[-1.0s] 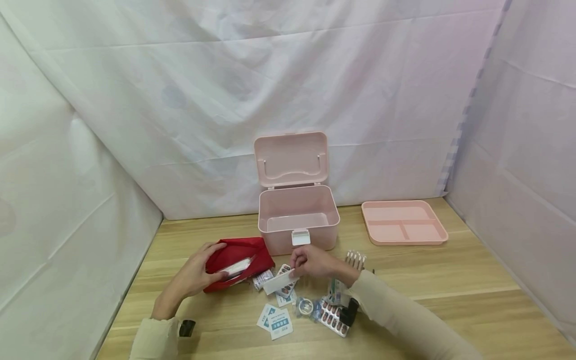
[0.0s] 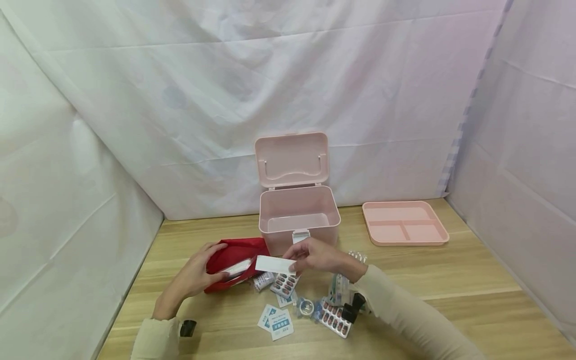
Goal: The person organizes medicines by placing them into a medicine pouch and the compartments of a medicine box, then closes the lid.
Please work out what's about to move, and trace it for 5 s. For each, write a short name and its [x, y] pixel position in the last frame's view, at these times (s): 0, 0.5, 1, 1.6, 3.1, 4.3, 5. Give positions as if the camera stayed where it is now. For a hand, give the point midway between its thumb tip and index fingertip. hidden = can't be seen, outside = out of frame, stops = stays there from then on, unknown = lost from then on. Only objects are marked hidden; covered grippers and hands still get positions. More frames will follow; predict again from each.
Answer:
white wrapped bandage strip: [275, 265] [269, 254] [260, 248] [248, 248] [232, 256] [229, 266] [231, 266]
right hand: [286, 269] [278, 256] [268, 249] [254, 247] [238, 257] [239, 269] [242, 271]

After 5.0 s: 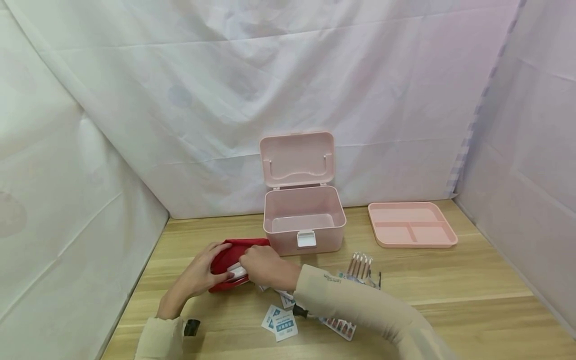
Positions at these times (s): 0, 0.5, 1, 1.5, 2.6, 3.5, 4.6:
right hand: [246, 271] [244, 268] [259, 265] [275, 272] [281, 286] [276, 282] [273, 284]

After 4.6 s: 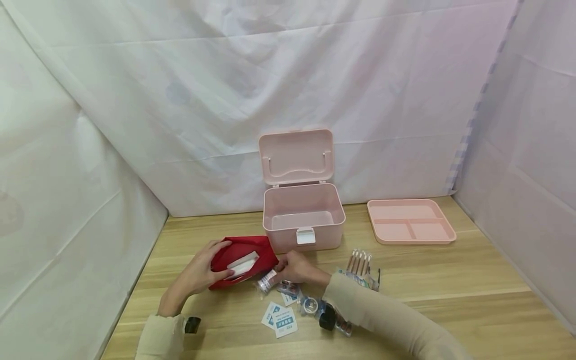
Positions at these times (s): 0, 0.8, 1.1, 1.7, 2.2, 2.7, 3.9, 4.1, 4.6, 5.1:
wrapped gauze roll: [269, 280] [271, 280] [272, 279] [272, 278] [267, 264] [251, 249] [237, 256] [234, 258] stops
right hand: [273, 282] [277, 282] [279, 277] [274, 272] [266, 262] [252, 251] [236, 256] [233, 259] [232, 262] [239, 261]

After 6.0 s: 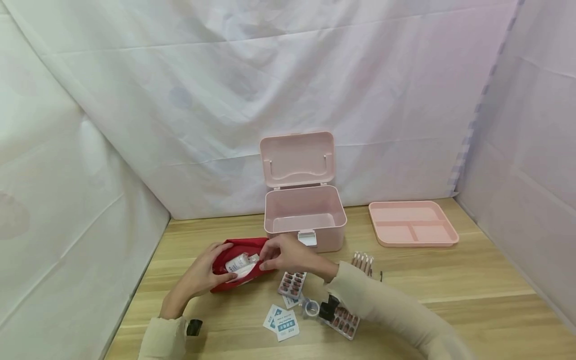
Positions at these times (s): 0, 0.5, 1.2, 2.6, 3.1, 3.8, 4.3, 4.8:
white and blue alcohol wipe packet: [286, 325] [286, 325] [287, 326] [285, 323] [284, 315] [285, 299] [281, 284] [273, 265]
white and blue alcohol wipe packet: [274, 318] [274, 318] [274, 318] [274, 318] [273, 315] [273, 304] stops
right hand: [260, 268] [276, 289] [282, 317] [287, 326] [285, 317] [286, 305] [283, 285] [274, 266]

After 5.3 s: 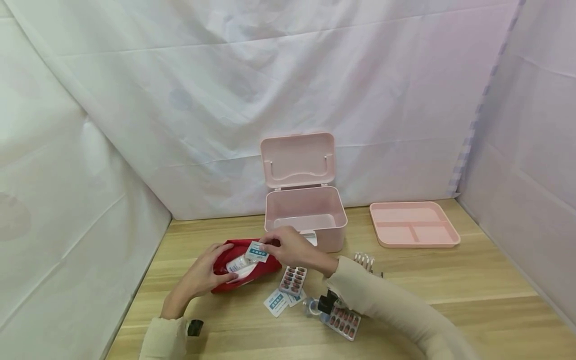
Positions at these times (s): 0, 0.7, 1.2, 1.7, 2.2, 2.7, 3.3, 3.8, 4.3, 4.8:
right hand: [258, 251] [250, 252] [254, 262] [255, 266] [254, 263] [252, 260] [262, 277] [273, 292] [273, 298] [277, 301]

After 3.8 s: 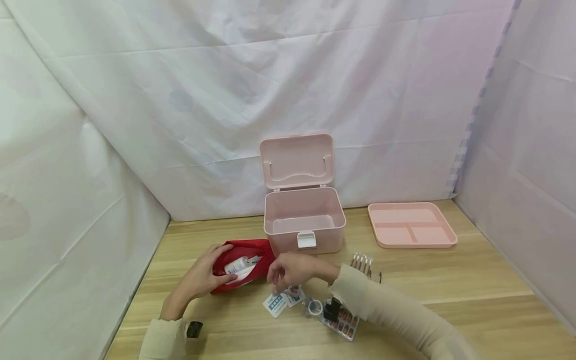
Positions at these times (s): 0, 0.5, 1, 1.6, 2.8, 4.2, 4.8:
white and blue alcohol wipe packet: [276, 303] [276, 303] [276, 303] [276, 303] [274, 291] [265, 264] [255, 245]
right hand: [273, 292] [273, 298] [276, 301] [277, 303] [274, 287] [266, 261] [255, 242]

